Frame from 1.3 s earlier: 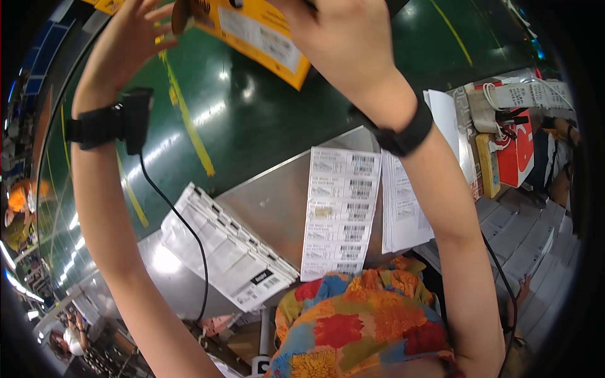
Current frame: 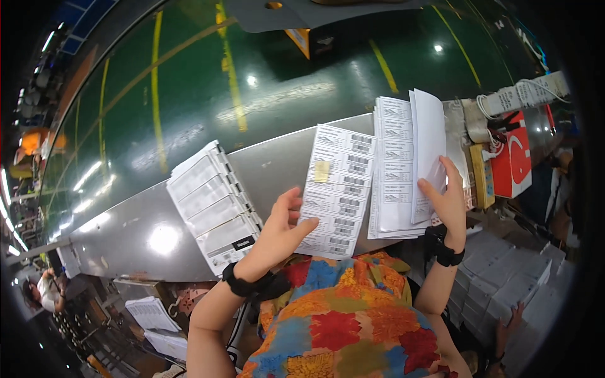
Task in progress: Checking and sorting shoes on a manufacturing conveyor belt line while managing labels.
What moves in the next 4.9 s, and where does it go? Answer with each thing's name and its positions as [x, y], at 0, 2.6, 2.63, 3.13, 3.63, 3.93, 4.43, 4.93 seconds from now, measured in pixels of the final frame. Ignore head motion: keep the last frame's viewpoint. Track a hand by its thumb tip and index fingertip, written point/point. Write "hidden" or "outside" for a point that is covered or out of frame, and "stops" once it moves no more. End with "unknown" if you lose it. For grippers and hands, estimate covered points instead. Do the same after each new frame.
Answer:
barcode label sheet with yellow patch: [336, 192] [410, 158] stops
left hand: [316, 222]/[298, 190] [366, 260]/[368, 238] [366, 261]/[368, 239] [363, 250]/[370, 227] [323, 222]/[329, 190] [307, 222]/[304, 177] [307, 222]/[306, 178] [316, 218]/[318, 175]

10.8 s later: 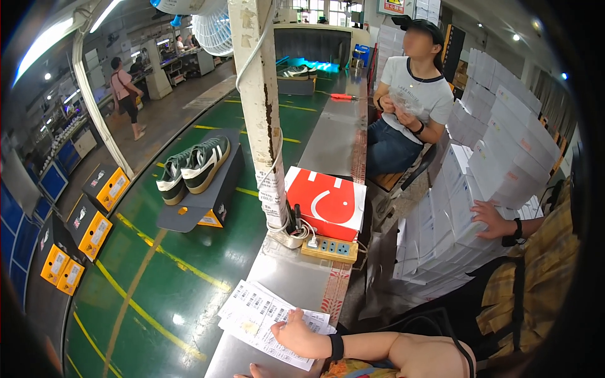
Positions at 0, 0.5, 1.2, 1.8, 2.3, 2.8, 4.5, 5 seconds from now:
left hand: outside/[251, 368] outside/[252, 367] outside/[250, 366] outside/[248, 368] outside/[251, 369] outside/[249, 370] outside outside
right hand: [291, 333]/[286, 326] [291, 334]/[285, 326] [286, 330]/[281, 325] [289, 333]/[284, 327] [289, 334]/[284, 327] [288, 334]/[283, 326] [306, 343]/[289, 325] [306, 346]/[288, 325]

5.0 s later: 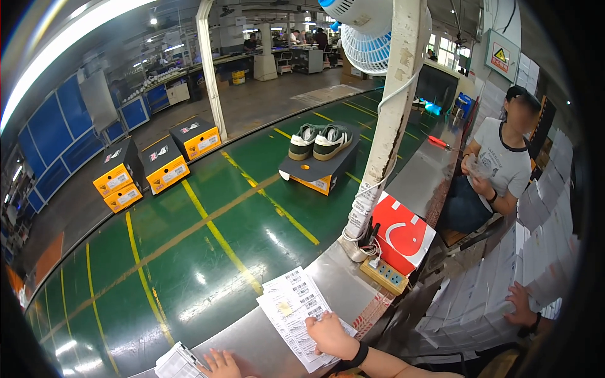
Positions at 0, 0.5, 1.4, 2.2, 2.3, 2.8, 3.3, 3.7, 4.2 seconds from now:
left hand: outside/[228, 353] [256, 371]/[233, 353] [253, 370]/[234, 361] stops
right hand: [319, 350]/[315, 324] [319, 350]/[314, 325] [317, 357]/[305, 317] stops

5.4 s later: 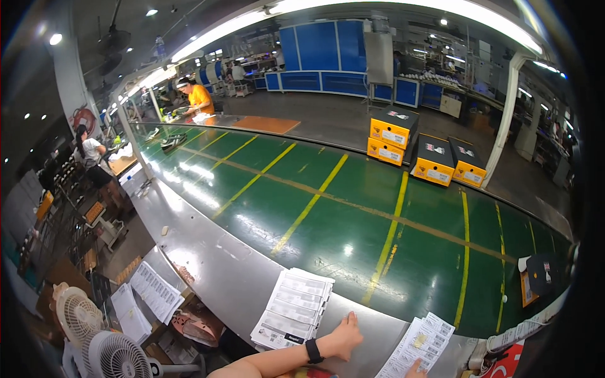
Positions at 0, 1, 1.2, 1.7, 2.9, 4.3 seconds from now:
left hand: [343, 356]/[350, 332] [337, 352]/[338, 339] [340, 353]/[341, 339] [338, 356]/[342, 336] [335, 352]/[341, 329] unknown
right hand: outside/[420, 361] outside/[409, 358] stops

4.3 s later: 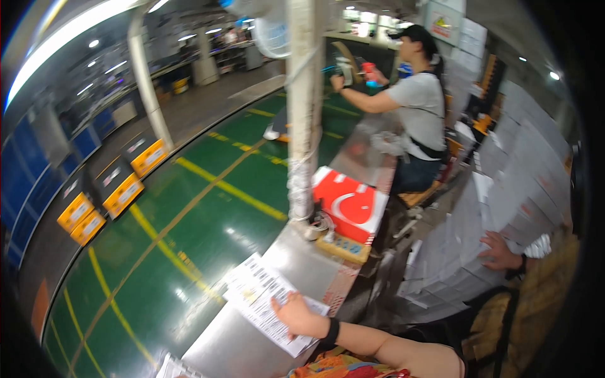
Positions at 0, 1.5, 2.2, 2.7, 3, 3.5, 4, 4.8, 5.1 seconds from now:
right hand: [296, 337]/[274, 298] [278, 331]/[268, 309] [265, 310]/[258, 292] [272, 319]/[257, 294] [288, 330]/[263, 296] [266, 309]/[261, 294] [267, 311]/[258, 293] [292, 336]/[274, 299] [291, 336]/[274, 298]

